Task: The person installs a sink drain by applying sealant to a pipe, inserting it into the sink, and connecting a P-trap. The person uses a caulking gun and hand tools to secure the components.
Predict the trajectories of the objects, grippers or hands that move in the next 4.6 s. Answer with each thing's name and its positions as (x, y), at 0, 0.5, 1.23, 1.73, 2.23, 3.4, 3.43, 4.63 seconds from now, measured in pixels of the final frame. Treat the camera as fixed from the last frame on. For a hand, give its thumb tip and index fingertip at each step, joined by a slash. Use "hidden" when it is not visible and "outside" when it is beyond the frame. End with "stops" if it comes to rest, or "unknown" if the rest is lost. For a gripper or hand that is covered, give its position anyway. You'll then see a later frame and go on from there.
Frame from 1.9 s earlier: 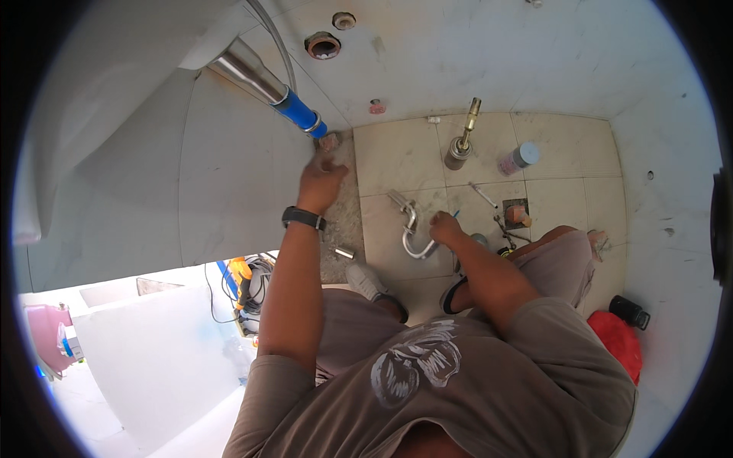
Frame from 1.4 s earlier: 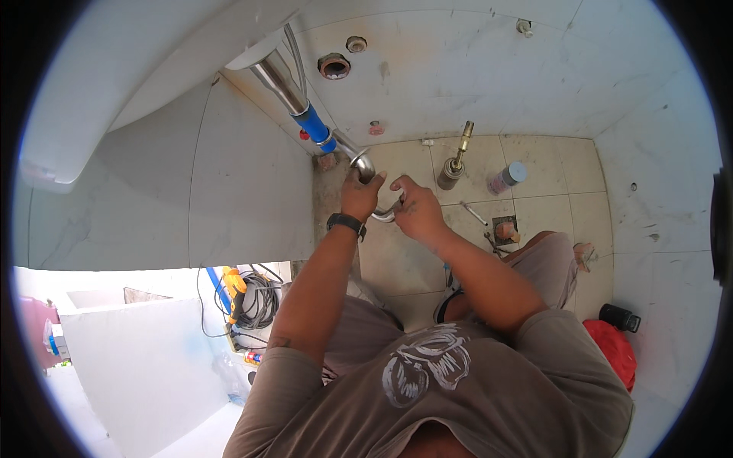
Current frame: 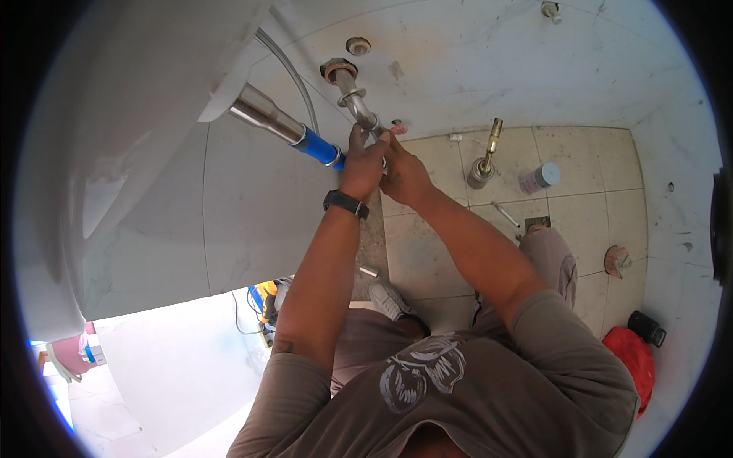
chrome U-bend trap pipe: (384, 166) (373, 132) (366, 132) (355, 150) (340, 168) (360, 141) stops
chrome elbow pipe with flange: (352, 96) (344, 93) (341, 96) (337, 96) (327, 99) (332, 102) stops
left hand: (383, 135)/(362, 123) (345, 186)/(322, 173) (345, 169)/(333, 159) (346, 171)/(333, 161) (326, 142)/(317, 139) (323, 146)/(321, 150) (323, 144)/(320, 149) (327, 135)/(324, 144)
right hand: (377, 176)/(376, 146) (359, 166)/(364, 153) (349, 171)/(352, 157) (355, 152)/(370, 131) (338, 138)/(344, 143) (341, 178)/(345, 167) (339, 178)/(343, 168) (319, 172)/(322, 166)

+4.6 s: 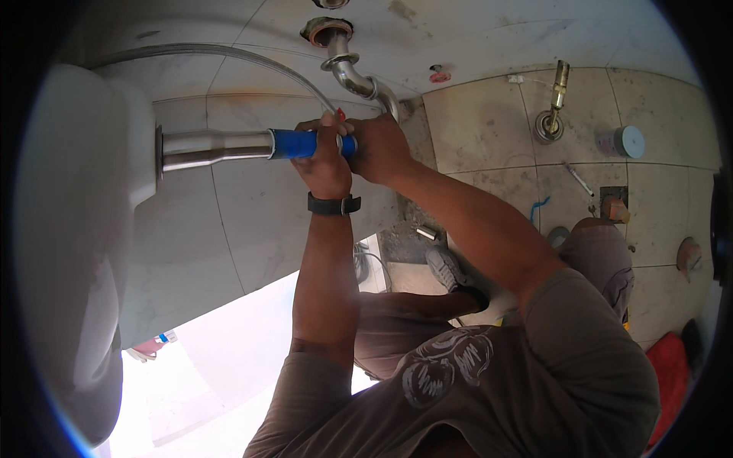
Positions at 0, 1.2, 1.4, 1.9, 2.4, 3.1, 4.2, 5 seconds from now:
chrome U-bend trap pipe: (391, 105) (382, 131) (382, 134) (389, 126) stops
left hand: (330, 115)/(331, 125) (363, 129)/(358, 123) (375, 126)/(368, 127) (372, 127)/(368, 127) (371, 127)/(366, 125) (370, 127)/(367, 127) (370, 125)/(370, 128) (371, 128)/(370, 122)
right hand: (341, 150)/(344, 142) (351, 105)/(367, 81) (351, 101)/(365, 82) (357, 111)/(360, 84) (360, 109)/(363, 82) (364, 105)/(365, 70) (369, 107)/(364, 73) (365, 104)/(358, 67)

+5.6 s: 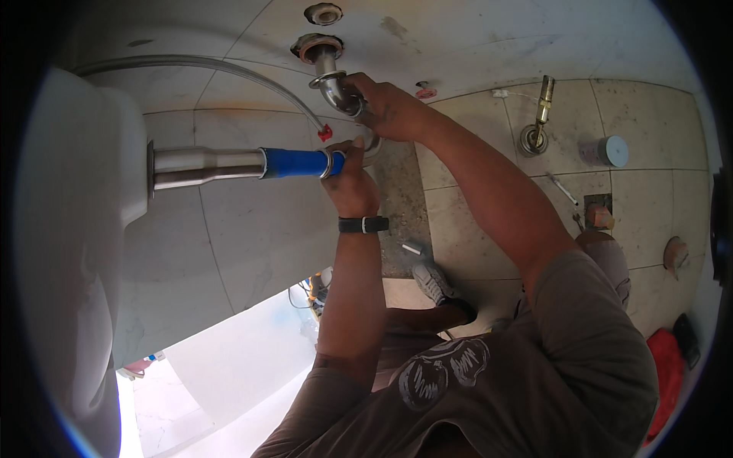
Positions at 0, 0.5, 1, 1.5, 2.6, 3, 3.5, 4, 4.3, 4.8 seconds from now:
chrome U-bend trap pipe: (374, 143) (374, 145) (373, 151) (371, 138) (369, 137) (353, 108) (376, 117) (396, 125) (405, 113) (398, 112)
chrome elbow pipe with flange: (328, 80) (328, 82) (324, 78) (373, 105) (474, 148) (477, 156) stops
chrome slip nut ring: (328, 164) (328, 164) (328, 164) (328, 164) (328, 164) (333, 158) hidden hidden hidden (344, 143)
left hand: (356, 143)/(356, 147) (354, 142)/(355, 146) (355, 149)/(355, 140) (355, 145)/(353, 148) (356, 150)/(349, 145) (367, 149)/(355, 134) (367, 141)/(367, 125) (378, 113)/(388, 112) (389, 104)/(395, 103) (386, 106)/(393, 111)
right hand: (358, 124)/(349, 89) (353, 125)/(349, 87) (341, 116)/(343, 96) (404, 129)/(395, 111) (482, 153)/(487, 142) (330, 176)/(317, 130) (304, 169)/(295, 121) (310, 157)/(314, 123) (320, 142)/(326, 124) (313, 139)/(327, 134)

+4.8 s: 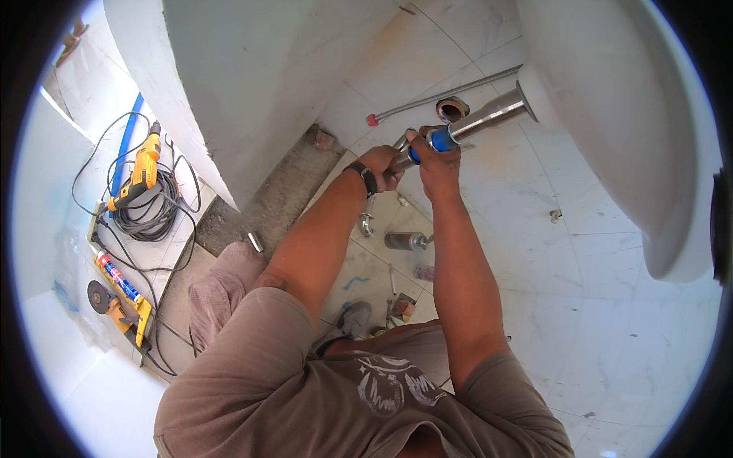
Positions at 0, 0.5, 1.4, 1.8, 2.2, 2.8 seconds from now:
chrome U-bend trap pipe: (400, 163) (399, 159) (392, 157) (394, 147) (375, 159) (385, 160)
chrome slip nut ring: (410, 155) (409, 153) (386, 146) (383, 147) (386, 150) (399, 148)
left hand: (398, 152)/(399, 159) (391, 145)/(397, 148) (382, 142)/(390, 147) (378, 167)/(377, 157) (386, 161)/(385, 156) (402, 170)/(397, 157)
right hand: (411, 132)/(419, 143) (412, 131)/(416, 140) (389, 183)/(402, 171) (395, 163)/(409, 144) (397, 154)/(402, 136) (393, 156)/(393, 141)

